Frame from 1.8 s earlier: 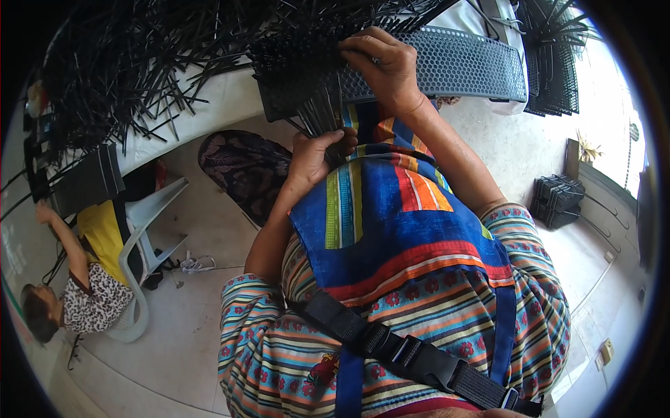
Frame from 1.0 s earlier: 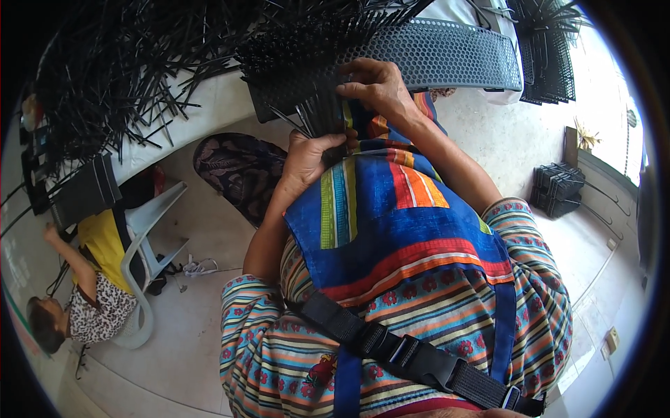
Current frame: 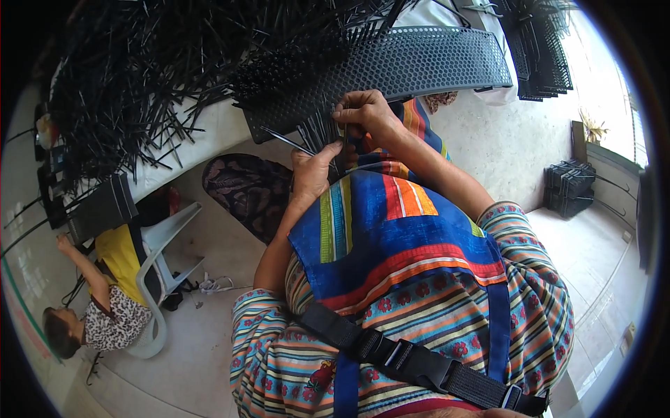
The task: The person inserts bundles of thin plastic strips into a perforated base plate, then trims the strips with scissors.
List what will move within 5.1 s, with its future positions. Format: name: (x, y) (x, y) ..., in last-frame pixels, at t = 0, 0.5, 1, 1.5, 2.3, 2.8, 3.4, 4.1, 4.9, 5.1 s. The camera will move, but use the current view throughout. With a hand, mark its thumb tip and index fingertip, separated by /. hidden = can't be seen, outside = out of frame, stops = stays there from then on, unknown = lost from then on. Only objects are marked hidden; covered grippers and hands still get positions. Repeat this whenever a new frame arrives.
right hand: (333, 113)/(336, 118) (338, 112)/(342, 117) (349, 101)/(352, 108) (370, 50)/(374, 45) (334, 54)/(334, 47) (342, 77)/(345, 71) (340, 116)/(338, 113) (339, 119)/(339, 115) (372, 47)/(372, 39) (374, 44)/(374, 37)

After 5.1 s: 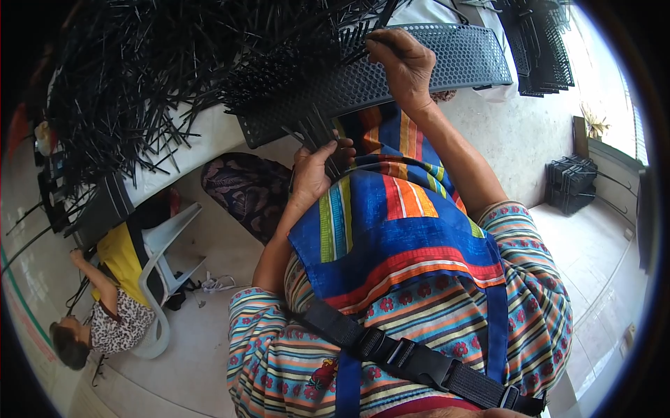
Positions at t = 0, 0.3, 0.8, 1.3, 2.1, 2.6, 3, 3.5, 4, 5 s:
right hand: (368, 45)/(368, 38) (364, 43)/(365, 36) (343, 52)/(342, 43) (341, 115)/(345, 115) (336, 110)/(343, 115) (357, 59)/(358, 53) (332, 69)/(331, 60) (322, 64)/(319, 56) (322, 65)/(323, 57) (313, 67)/(306, 55)

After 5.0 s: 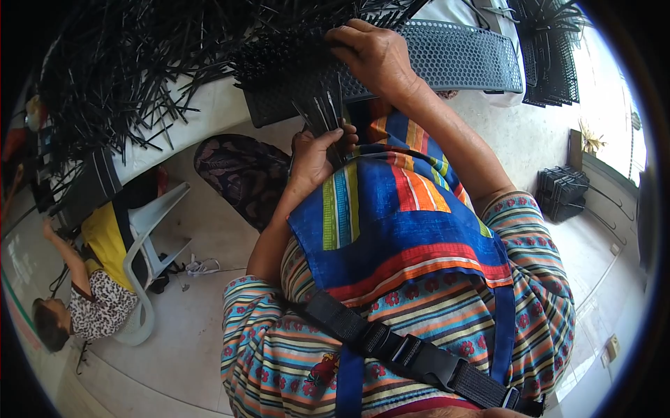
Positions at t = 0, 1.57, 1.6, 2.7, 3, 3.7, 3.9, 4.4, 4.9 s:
right hand: (335, 48)/(329, 35) (367, 40)/(372, 35) (367, 40)/(372, 35) (334, 25)/(338, 9) (351, 18)/(354, 7) (373, 29)/(377, 22) (369, 29)/(372, 20) (375, 26)/(377, 15) (379, 32)/(376, 17)

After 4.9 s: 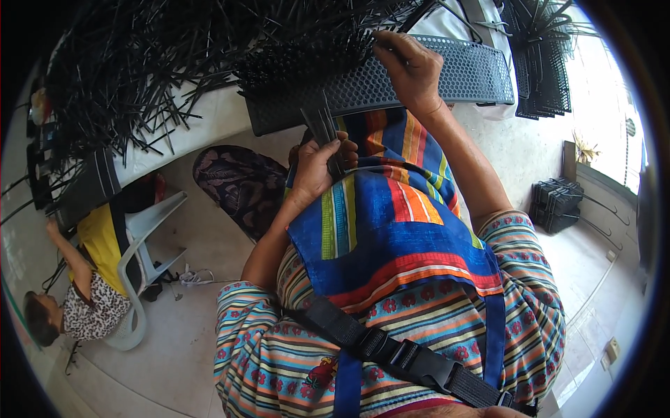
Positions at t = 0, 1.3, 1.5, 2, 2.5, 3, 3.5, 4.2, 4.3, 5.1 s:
bundle of thin black plastic strips: (326, 136) (321, 133) (337, 140) (349, 137) (344, 141) (324, 140) (326, 142) (317, 129) (313, 132) (309, 129)
left hand: (336, 141)/(344, 135) (336, 141)/(344, 135) (344, 146)/(352, 140) (359, 153)/(367, 147) (357, 150)/(360, 143) (334, 152)/(339, 143) (338, 151)/(345, 148) (332, 136)/(338, 135) (330, 138)/(334, 133) (324, 135)/(328, 124)
right hand: (379, 48)/(377, 34) (361, 55)/(349, 33) (373, 76)/(363, 53) (339, 107)/(327, 83) (340, 111)/(333, 99) (354, 131)/(349, 128) (341, 127)/(341, 133) (327, 113)/(332, 118) (328, 114)/(332, 121) (340, 105)/(336, 109)

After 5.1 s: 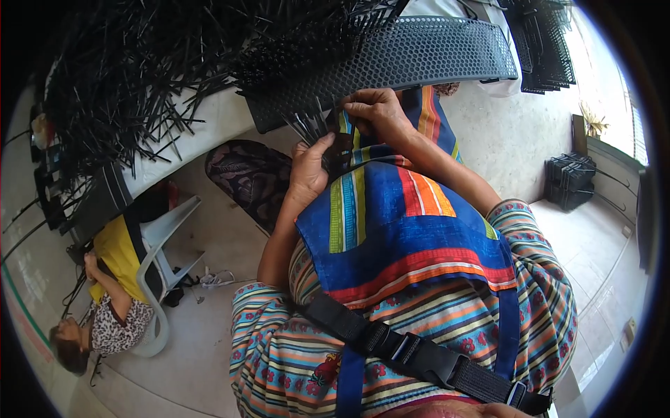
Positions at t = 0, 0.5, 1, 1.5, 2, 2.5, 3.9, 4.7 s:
bundle of thin black plastic strips: (316, 130) (315, 132) (321, 133) (322, 129) (325, 127) stops
left hand: (332, 134)/(334, 123) (334, 136)/(340, 129) (333, 135)/(339, 125) (337, 131)/(343, 123) (336, 133)/(337, 124) (345, 134)/(348, 126) stops
right hand: (344, 104)/(340, 107) (359, 87)/(359, 91) (365, 48)/(365, 41) (364, 57)/(360, 48) (334, 55)/(331, 46) (340, 105)/(345, 104) (360, 51)/(361, 42) (359, 56)/(359, 48)

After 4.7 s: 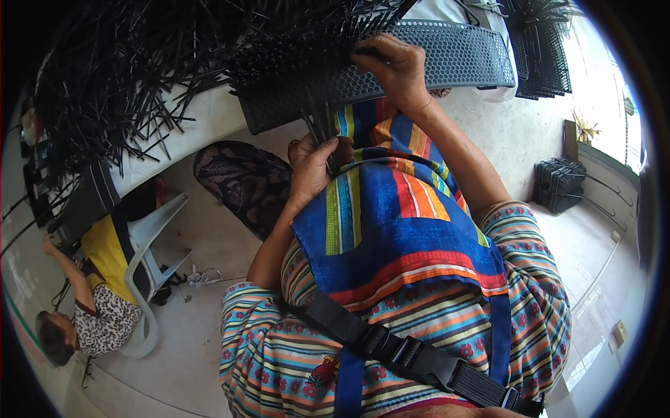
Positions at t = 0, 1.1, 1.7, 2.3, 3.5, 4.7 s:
bundle of thin black plastic strips: (320, 130) (322, 130) (321, 127) (316, 132) (266, 143) (281, 144)
left hand: (333, 138)/(338, 131) (334, 138)/(338, 132) (336, 138)/(342, 132) (329, 136)/(335, 131) (275, 150)/(279, 139) (289, 149)/(293, 136)
right hand: (356, 58)/(356, 50) (356, 58)/(351, 47) (360, 58)/(355, 47) (361, 60)/(353, 43) (283, 79)/(280, 70) (276, 131)/(284, 125)

